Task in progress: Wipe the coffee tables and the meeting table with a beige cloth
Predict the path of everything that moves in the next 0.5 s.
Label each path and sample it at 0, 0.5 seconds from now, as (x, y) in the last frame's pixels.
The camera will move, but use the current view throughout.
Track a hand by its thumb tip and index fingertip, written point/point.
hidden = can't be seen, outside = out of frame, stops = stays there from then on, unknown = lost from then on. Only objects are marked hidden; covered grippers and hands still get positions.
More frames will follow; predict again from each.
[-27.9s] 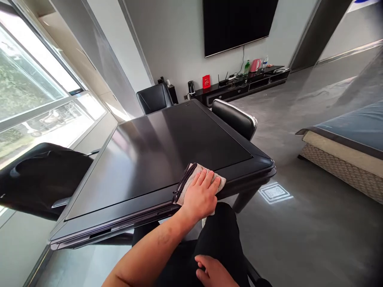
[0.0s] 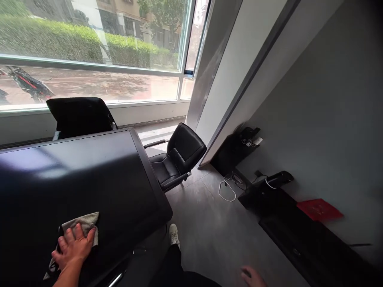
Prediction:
beige cloth with dark edge: (77, 238) (107, 226)
left hand: (90, 228)/(77, 224) (117, 209)/(101, 221)
right hand: (239, 274)/(242, 274) (219, 164)/(218, 164)

